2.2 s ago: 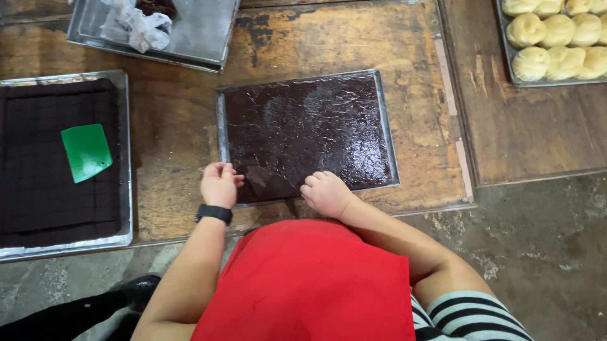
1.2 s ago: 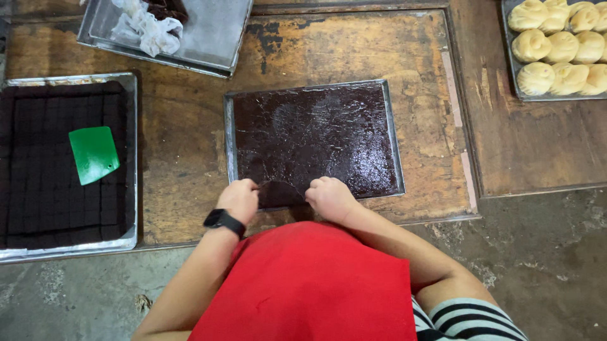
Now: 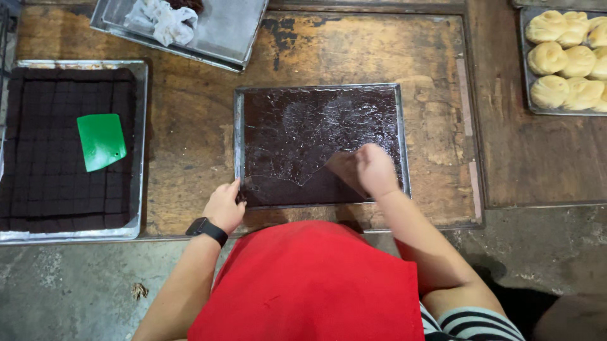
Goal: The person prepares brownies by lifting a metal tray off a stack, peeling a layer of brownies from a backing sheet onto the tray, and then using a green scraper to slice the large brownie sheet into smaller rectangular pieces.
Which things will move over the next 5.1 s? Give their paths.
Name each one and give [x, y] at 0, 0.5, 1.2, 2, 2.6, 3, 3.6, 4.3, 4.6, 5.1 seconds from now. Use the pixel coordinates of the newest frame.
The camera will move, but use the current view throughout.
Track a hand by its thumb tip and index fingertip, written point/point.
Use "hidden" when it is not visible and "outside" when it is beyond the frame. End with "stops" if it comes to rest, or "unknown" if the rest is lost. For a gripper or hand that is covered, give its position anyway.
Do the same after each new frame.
chocolate-stained backing sheet: [324, 142] [327, 133] [330, 131] [323, 126] [319, 124] [318, 123] [324, 118] [312, 116] [307, 116] [395, 94]
small torn strip of brown backing sheet: [241, 192] [229, 206] [233, 204] hidden hidden hidden hidden hidden hidden [193, 146]
left hand: [243, 201]/[238, 179] [221, 209]/[220, 208] [227, 209]/[219, 211] [266, 180]/[269, 173] [294, 181]/[290, 178] [294, 175]/[292, 175] [300, 170]/[298, 168] [279, 151]/[281, 151] [237, 121]/[234, 120] [163, 146]/[163, 147]
right hand: [362, 155]/[363, 153] [519, 174]/[534, 171] [422, 170]/[425, 148] [368, 162]/[364, 151] [306, 176]/[305, 174] [310, 176]/[307, 173] [314, 170]/[310, 166] [308, 151]/[307, 146] [322, 125]/[321, 124] [464, 97]/[466, 90]

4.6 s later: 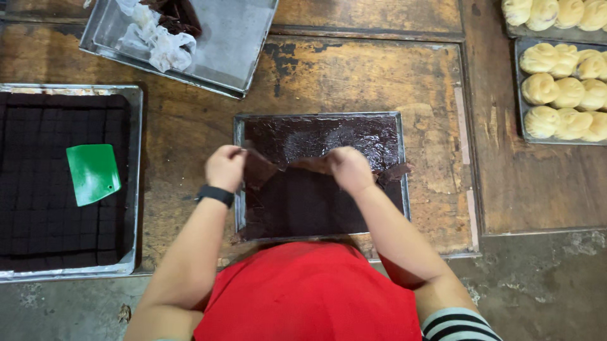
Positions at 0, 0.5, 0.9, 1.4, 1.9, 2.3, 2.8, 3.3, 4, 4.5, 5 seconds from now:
chocolate-stained backing sheet: [318, 149] [408, 131] [384, 164] [384, 159] [383, 149] stops
small torn strip of brown backing sheet: hidden [197, 175] [233, 182] [233, 193] [230, 192] [227, 191] [227, 190] [218, 199] [224, 198] [226, 198] [236, 198]
left hand: [245, 153]/[241, 151] [165, 178]/[165, 177] [232, 190]/[232, 181] [267, 204]/[261, 202] [232, 189]/[231, 190] [256, 202]/[255, 193] [251, 198]/[250, 199] [251, 201]/[239, 186] [255, 212]/[246, 197] [253, 206]/[252, 206] [262, 217]/[259, 217]
right hand: [333, 159]/[332, 158] [479, 141]/[480, 134] [418, 147]/[416, 144] [347, 188]/[349, 187] [384, 157]/[383, 158] [358, 174]/[368, 158] [365, 171]/[367, 167] [374, 164]/[380, 158] [370, 167]/[375, 164] stops

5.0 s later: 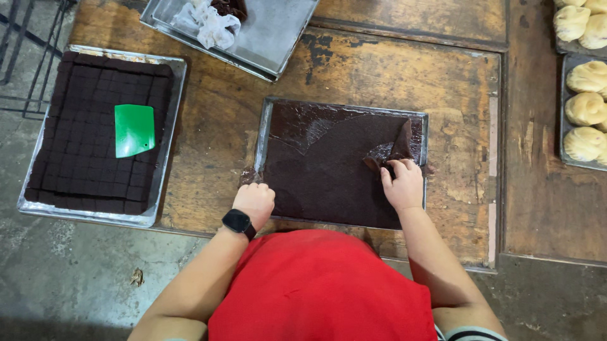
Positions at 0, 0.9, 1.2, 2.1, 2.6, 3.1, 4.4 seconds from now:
small torn strip of brown backing sheet: [249, 177] [244, 179] [243, 176] hidden hidden hidden [250, 199]
left hand: [270, 199]/[267, 199] [267, 195]/[264, 192] [253, 189]/[252, 191] [255, 177]/[253, 177] [261, 169]/[253, 159] [260, 156]/[257, 159] [246, 197]/[243, 203]

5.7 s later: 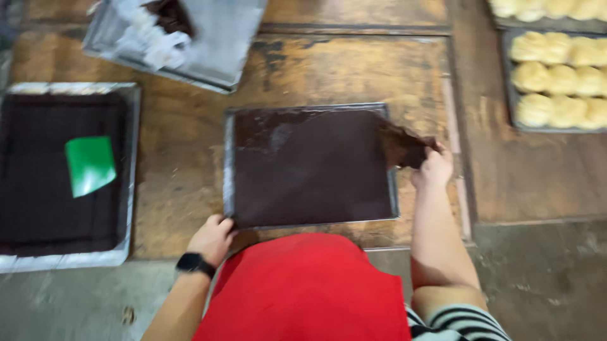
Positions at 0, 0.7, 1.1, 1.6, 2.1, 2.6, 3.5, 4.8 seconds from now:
chocolate-stained backing sheet: [406, 147] [434, 127] [425, 103] [388, 127] [388, 125] [386, 131] [307, 129] [287, 124]
small torn strip of brown backing sheet: [232, 227] hidden hidden hidden hidden hidden hidden [185, 198]
left hand: [235, 232]/[230, 224] [233, 229]/[232, 222] [231, 230]/[228, 220] [226, 221]/[224, 218] [230, 225]/[229, 219] [226, 216]/[225, 213] [193, 188]/[191, 188] [189, 191]/[187, 191]
right hand: [427, 147]/[434, 139] [466, 124]/[478, 118] [453, 84]/[460, 76] [386, 119]/[382, 112] [384, 108]/[381, 108] [377, 100]/[377, 96] [263, 149]/[265, 147] [241, 142]/[238, 135]

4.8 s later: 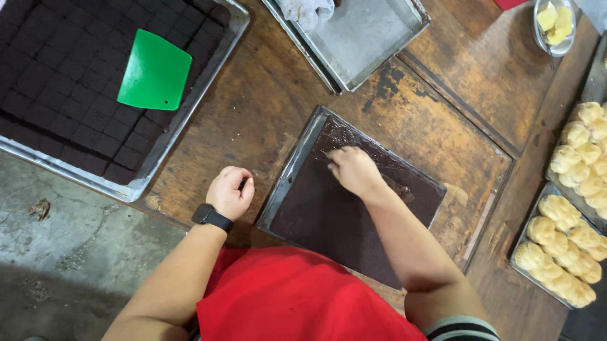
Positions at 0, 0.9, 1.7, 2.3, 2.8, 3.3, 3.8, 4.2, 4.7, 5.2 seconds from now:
chocolate-stained backing sheet: [389, 185] [357, 183] [360, 174] [362, 167] [357, 170] [364, 173] [364, 171] [365, 169] [348, 170] [357, 171]
right hand: [330, 166]/[331, 157] [323, 150]/[320, 146] [313, 138]/[314, 136] [371, 84]/[369, 82] [333, 118]/[328, 118] [338, 112]/[330, 112] [339, 115]/[330, 115] [340, 105]/[339, 104] [334, 150]/[333, 142] [362, 133]/[365, 133]

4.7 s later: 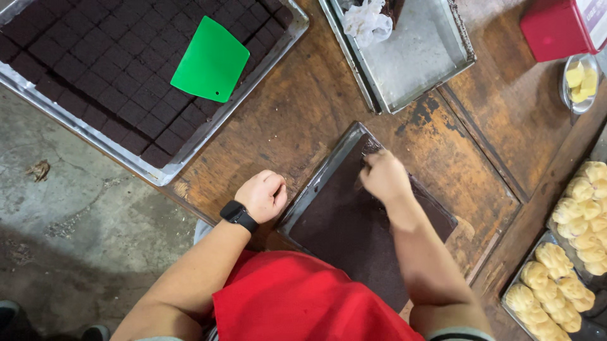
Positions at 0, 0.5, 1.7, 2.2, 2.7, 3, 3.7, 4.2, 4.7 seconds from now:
chocolate-stained backing sheet: [375, 189] [381, 192] [385, 208] [382, 212] [380, 213] [390, 218] [384, 200] [445, 9] [424, 23]
left hand: [284, 187]/[282, 185] [284, 186]/[282, 184] [280, 185]/[278, 184] [277, 185]/[274, 185] [275, 186]/[273, 186] [273, 188]/[271, 188] [274, 185]/[271, 184] [272, 181]/[270, 179] [369, 49]/[375, 24]
right hand: [366, 167]/[365, 159] [392, 156]/[395, 157] [406, 155]/[411, 153] [506, 273]/[506, 271] outside outside [384, 201]/[388, 185] [464, 53]/[494, 28] [406, 241]/[414, 229]

